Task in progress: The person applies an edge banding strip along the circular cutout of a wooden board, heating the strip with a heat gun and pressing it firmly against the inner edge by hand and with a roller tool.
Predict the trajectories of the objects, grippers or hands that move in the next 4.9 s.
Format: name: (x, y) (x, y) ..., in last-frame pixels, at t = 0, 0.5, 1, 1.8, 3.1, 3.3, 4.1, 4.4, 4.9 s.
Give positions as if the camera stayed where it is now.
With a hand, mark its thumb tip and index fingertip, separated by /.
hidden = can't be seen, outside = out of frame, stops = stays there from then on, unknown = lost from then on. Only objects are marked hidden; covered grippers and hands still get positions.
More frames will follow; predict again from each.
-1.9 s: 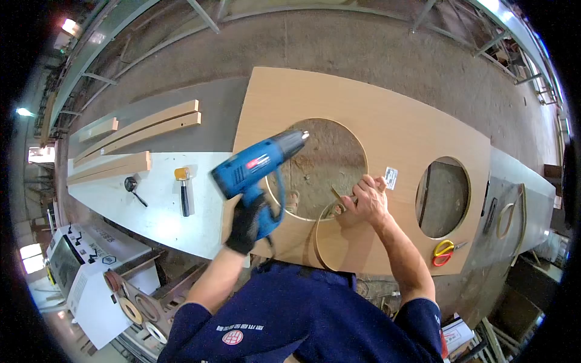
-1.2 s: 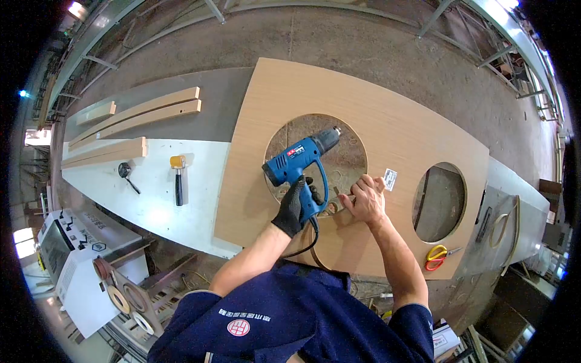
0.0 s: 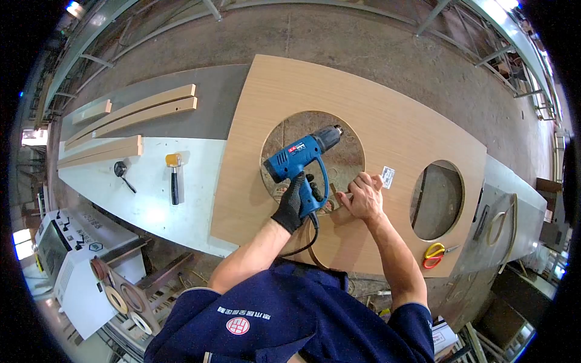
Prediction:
blue heat gun: (298, 156) (299, 156) (300, 156) (297, 153) (300, 153) (301, 153) (306, 159) (306, 165) (309, 171)
left hand: (300, 173)/(309, 174) (304, 174)/(310, 176) (300, 173)/(311, 175) (299, 171)/(310, 173) (302, 172)/(310, 173) (303, 172)/(311, 175) (305, 181)/(312, 183) (303, 187)/(313, 190) (306, 192)/(315, 195)

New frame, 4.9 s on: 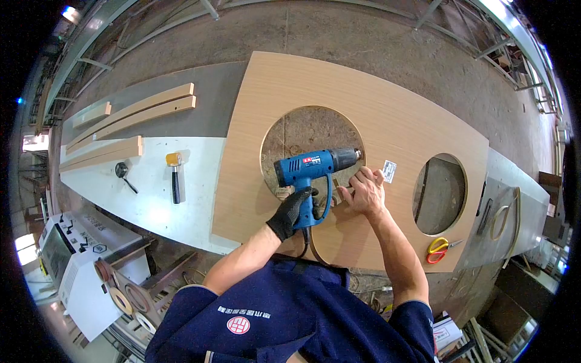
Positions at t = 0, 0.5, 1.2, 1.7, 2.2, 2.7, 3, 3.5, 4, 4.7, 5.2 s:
blue heat gun: (310, 166) (308, 161) (302, 155) (296, 151) (289, 149) (198, 158) (143, 181) (158, 186) (151, 255) (155, 202) (155, 202)
wood-coloured edge banding strip: (311, 237) (313, 237) (312, 234) (312, 221) (312, 221) (325, 228) (320, 211) (317, 218) (316, 223) (311, 213) (312, 237)
left hand: (308, 188)/(317, 190) (306, 183)/(316, 185) (303, 175)/(312, 177) (297, 169)/(306, 171) (292, 172)/(301, 172) (201, 192)/(215, 182) (153, 188)/(152, 191) (169, 199)/(162, 205) (164, 267)/(152, 264) (198, 194)/(195, 184) (353, 135)/(346, 126)
right hand: (341, 189)/(353, 187) (340, 189)/(353, 186) (341, 187)/(353, 186) (340, 189)/(353, 185) (340, 189)/(352, 185) (353, 194)/(363, 190) (350, 181)/(361, 179) (346, 179)/(357, 177) (344, 186)/(354, 185) (338, 189)/(350, 186) (336, 190)/(344, 180)

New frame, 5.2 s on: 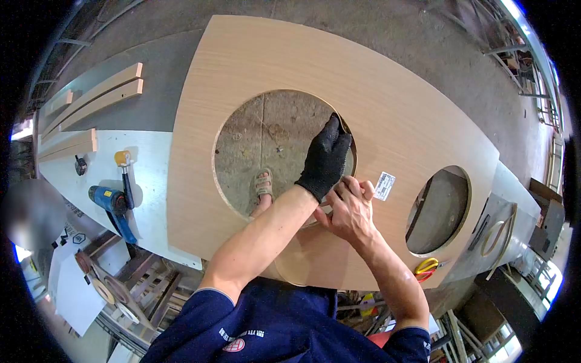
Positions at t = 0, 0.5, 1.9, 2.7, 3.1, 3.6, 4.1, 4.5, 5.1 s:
wood-coloured edge banding strip: (277, 268) (288, 279) (314, 243) (278, 220) (270, 173) (224, 148) (218, 193) (223, 188) (225, 188)
left hand: (348, 135)/(341, 120) (357, 154)/(341, 128) (365, 167)/(350, 138) (363, 178)/(356, 140) (231, 264)/(217, 234) (114, 228)/(120, 205) (120, 159)/(129, 158) (126, 163)/(137, 140) (360, 164)/(355, 147)
right hand: (316, 208)/(329, 196) (323, 213)/(332, 203) (298, 302)/(307, 289) (225, 262)/(231, 263) (237, 202)/(240, 205) (261, 228)/(280, 198) (293, 227)/(312, 198) (315, 235)/(332, 217) (320, 228)/(335, 207)

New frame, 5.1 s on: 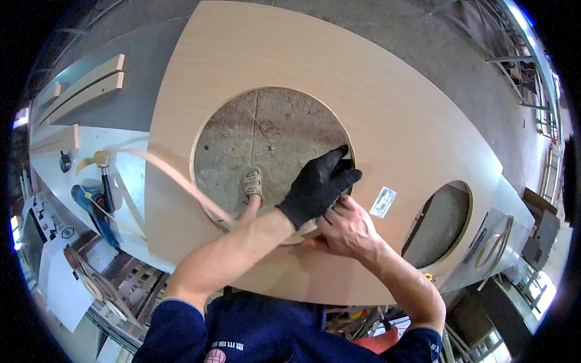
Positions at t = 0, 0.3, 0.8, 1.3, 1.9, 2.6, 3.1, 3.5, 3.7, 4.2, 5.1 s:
yellow hand roller with black handle: (104, 179) (104, 179) (104, 179) (104, 179) (104, 179) (109, 180) (96, 188) (244, 188) (299, 156) (320, 159) (299, 134)
wood-coloured edge banding strip: (202, 197) (202, 207) (205, 208) (210, 208) (205, 204) (215, 192) (204, 203) (199, 186) (206, 192) (212, 192) (204, 188)
left hand: (355, 176)/(351, 155) (363, 161)/(338, 128) (366, 171)/(340, 129) (352, 193)/(349, 158) (355, 194)/(343, 154) (111, 192)/(103, 185) (90, 198)/(88, 184) (242, 214)/(248, 191) (303, 169)/(307, 162) (319, 164)/(328, 165) (291, 132)/(313, 142)
right hand: (307, 244)/(324, 221) (321, 234)/(324, 224) (315, 244)/(311, 217) (323, 235)/(314, 221) (323, 240)/(317, 227) (309, 246)/(324, 226) (315, 244)/(329, 231) (315, 242)/(330, 229) (322, 239)/(331, 225) (324, 236)/(330, 227) (318, 240)/(332, 229)

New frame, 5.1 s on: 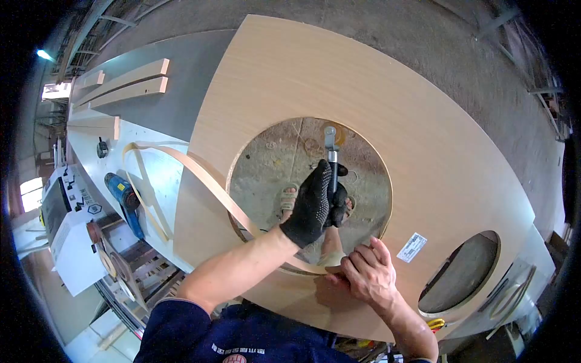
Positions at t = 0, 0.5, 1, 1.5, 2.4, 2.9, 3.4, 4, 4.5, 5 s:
yellow hand roller with black handle: (332, 163) (348, 172) (353, 173) (358, 215) (366, 211) (361, 219) (342, 163) (352, 172) (367, 216) (361, 204)
wood-coloured edge banding strip: (229, 203) (232, 203) (234, 207) (235, 211) (236, 214) (231, 213) (231, 211) (241, 215) (250, 217) (254, 218)
left hand: (323, 162)/(345, 175) (347, 194)/(353, 192) (347, 181)/(357, 189) (349, 222)/(357, 212) (353, 239)/(363, 227) (348, 227)/(359, 210) (345, 172)/(352, 179) (344, 185)/(349, 193) (358, 221)/(357, 221) (351, 207)/(350, 219)
right hand: (333, 273)/(350, 265) (332, 274)/(347, 265) (333, 274)/(348, 267) (335, 270)/(348, 264) (334, 271)/(348, 262) (331, 270)/(347, 263) (331, 271)/(347, 263) (344, 269)/(350, 264) (345, 271)/(352, 264) (341, 273)/(354, 266)

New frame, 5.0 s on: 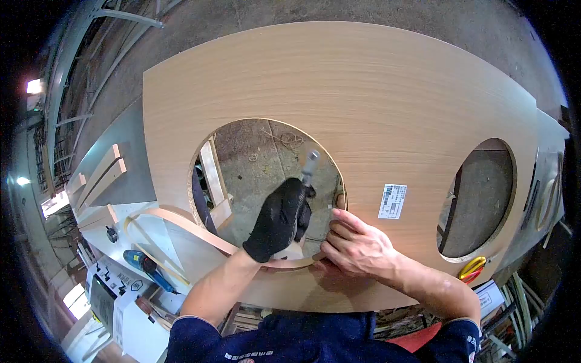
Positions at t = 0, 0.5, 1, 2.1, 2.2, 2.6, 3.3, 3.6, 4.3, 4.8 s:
yellow hand roller with black handle: (304, 185) (322, 202) (277, 159) (314, 189) (314, 195) (246, 204) (158, 267) stops
wood-coloured edge banding strip: (215, 240) (210, 240) (204, 237) (207, 238) (208, 238) (205, 232) (222, 245) (217, 240) (221, 253) (231, 254)
left hand: (300, 192)/(310, 202) (316, 209)/(322, 212) (279, 168)/(292, 173) (308, 196)/(313, 196) (307, 200)/(313, 200) (242, 224)/(254, 217) (169, 268)/(154, 261) (271, 275)/(275, 258) (284, 281)/(288, 267) (368, 223)/(347, 190)
right hand: (322, 259)/(335, 247) (319, 259)/(335, 246) (318, 260)/(329, 245) (317, 265)/(326, 248) (318, 264)/(328, 246) (321, 263)/(327, 248) (317, 282)/(326, 267) (319, 280)/(332, 262) (297, 289)/(310, 281) (306, 280)/(302, 260)

